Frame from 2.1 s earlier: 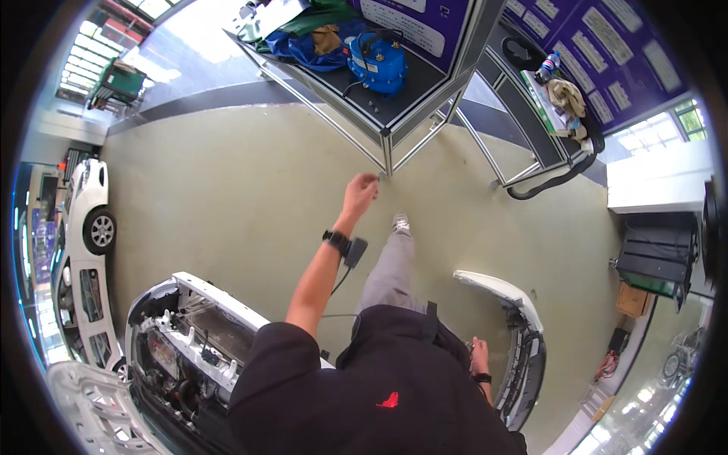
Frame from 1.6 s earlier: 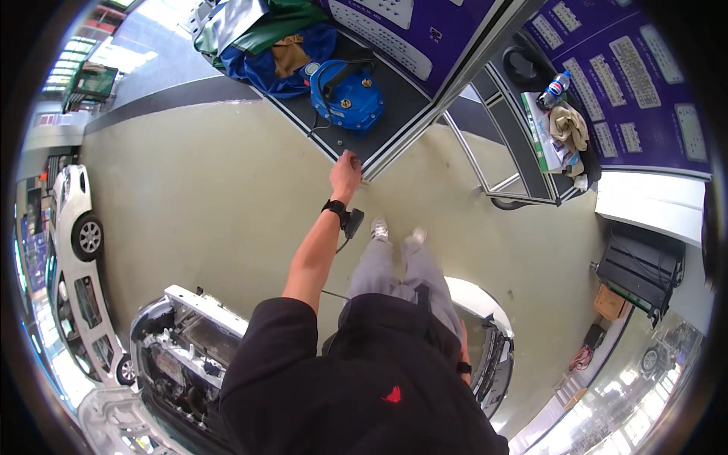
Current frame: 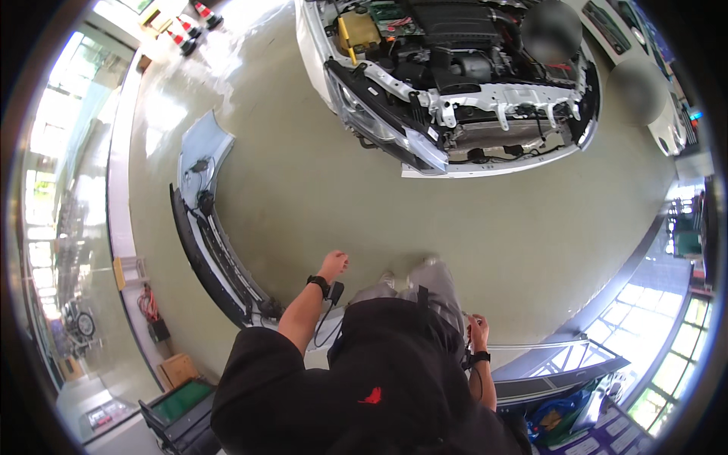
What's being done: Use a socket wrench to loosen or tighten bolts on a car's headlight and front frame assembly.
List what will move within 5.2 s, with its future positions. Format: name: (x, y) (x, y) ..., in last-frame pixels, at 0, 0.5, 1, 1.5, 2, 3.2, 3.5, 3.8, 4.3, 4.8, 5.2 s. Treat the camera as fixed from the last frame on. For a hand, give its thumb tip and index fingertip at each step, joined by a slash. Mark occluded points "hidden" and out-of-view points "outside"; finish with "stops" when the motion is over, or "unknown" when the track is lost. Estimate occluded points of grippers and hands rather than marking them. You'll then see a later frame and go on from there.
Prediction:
metal socket wrench: (469, 330) (470, 236) (458, 131) (435, 106) (425, 108) (423, 108) (419, 104) (421, 105) (411, 107) (422, 110) (436, 124)
left hand: (346, 256)/(348, 258) (343, 265)/(345, 268) (353, 188)/(356, 191) (329, 204)/(333, 207) (356, 199)/(359, 202) (356, 212)/(359, 215) (348, 193)/(351, 196) (339, 143)/(343, 147) (397, 109)/(402, 112) (426, 115)/(426, 117) (433, 120)/(435, 127)
right hand: (472, 316)/(473, 316) (483, 247)/(488, 248) (456, 130)/(457, 128) (433, 107)/(436, 104) (421, 104)/(422, 104) (423, 108)/(421, 107) (428, 106)/(421, 106) (418, 110)/(421, 103) (414, 113)/(418, 114) (424, 108)/(424, 105) (431, 126)/(443, 123)

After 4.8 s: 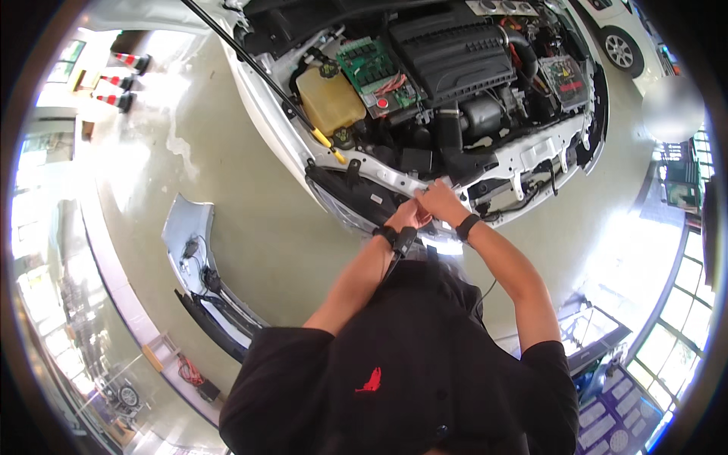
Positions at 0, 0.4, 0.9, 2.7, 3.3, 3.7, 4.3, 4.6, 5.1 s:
metal socket wrench: (423, 191) (440, 201) (408, 197) (436, 190) (432, 191) (431, 194) (435, 200) (418, 186) (428, 193)
left hand: (426, 189)/(428, 195) (434, 192)/(438, 200) (437, 202)/(436, 201) (427, 186)/(430, 189) (433, 184)/(433, 191) (432, 189)/(434, 194) (430, 190)/(434, 195) (430, 193)/(431, 196) (425, 186)/(426, 192)
right hand: (427, 195)/(426, 189) (436, 210)/(447, 199) (427, 200)/(426, 190) (436, 191)/(419, 174) (438, 198)/(427, 174) (439, 203)/(433, 180) (442, 205)/(435, 180) (436, 200)/(425, 178) (420, 207)/(423, 185)

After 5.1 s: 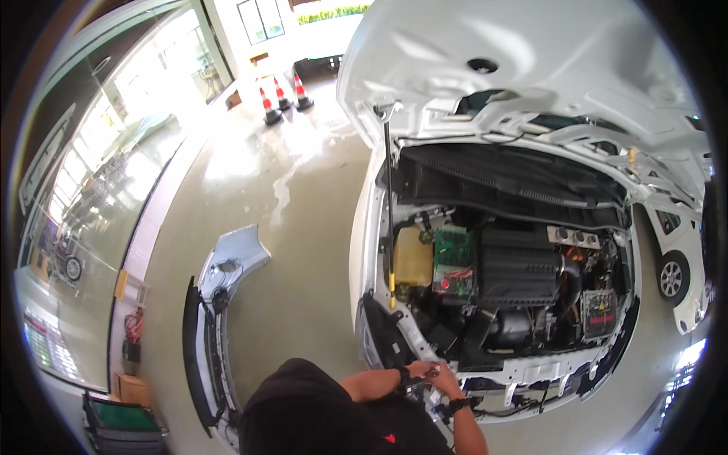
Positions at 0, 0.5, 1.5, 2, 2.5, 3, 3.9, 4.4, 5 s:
metal socket wrench: (432, 372) (428, 366) (434, 367) (427, 363) (419, 361) (418, 362) (425, 362) (429, 365) (428, 368)
left hand: (433, 366)/(432, 372) (431, 362)/(431, 367) (438, 371)/(440, 373) (432, 360)/(437, 362) (419, 355)/(425, 359) (415, 374)/(418, 370) (430, 358)/(430, 362) (432, 366)/(434, 368) (429, 360)/(436, 364)
right hand: (420, 378)/(432, 363) (425, 369)/(436, 362) (428, 368)/(445, 352) (424, 367)/(435, 355) (427, 363)/(435, 360) (426, 368)/(431, 362) (425, 366)/(433, 363) (427, 371)/(443, 361) (429, 374)/(441, 364)

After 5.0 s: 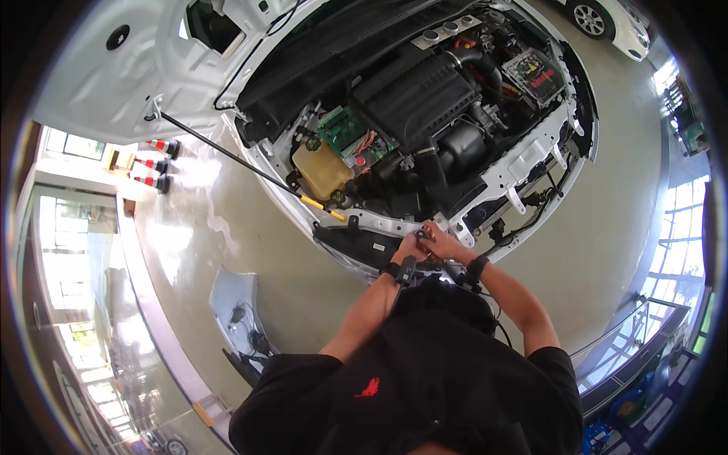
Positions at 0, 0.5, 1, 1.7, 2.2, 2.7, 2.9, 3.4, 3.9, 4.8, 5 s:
metal socket wrench: (423, 234) (420, 235) (422, 230) (415, 239) (414, 233) (417, 230) (412, 230) stops
left hand: (421, 226)/(429, 224) (416, 224)/(421, 222) (416, 228)/(424, 227) (413, 228)/(418, 229) (414, 225)/(419, 225) (414, 224)/(419, 224) (410, 225)/(416, 225) (406, 224)/(413, 221) (409, 224)/(417, 223) (409, 227)/(415, 227) (405, 227)/(408, 226)
right hand: (426, 240)/(429, 222) (417, 243)/(420, 227) (419, 237)/(426, 230) (414, 251)/(419, 246) (416, 241)/(420, 226) (426, 231)/(421, 225) (415, 239)/(419, 225) (415, 237)/(422, 221) (414, 236)/(412, 220) (416, 235)/(417, 222) (411, 238)/(417, 220)

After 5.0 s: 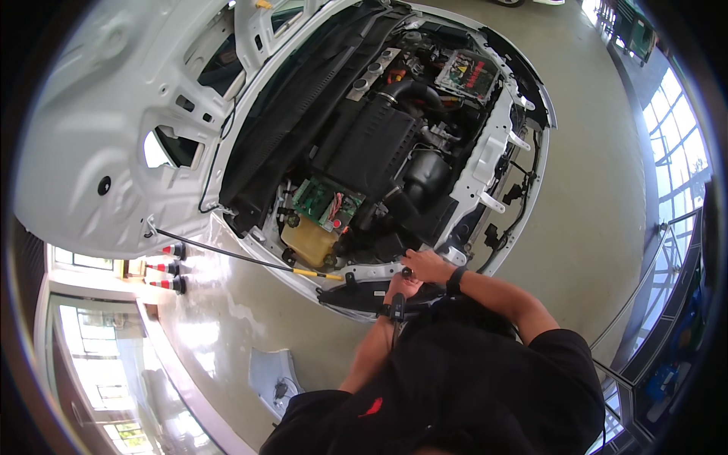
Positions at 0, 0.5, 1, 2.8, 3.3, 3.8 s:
left hand: (407, 269)/(408, 267) (414, 268)/(417, 268) (410, 266)/(414, 266) (422, 278)/(422, 277) (416, 281)/(419, 279) (410, 266)/(418, 263)

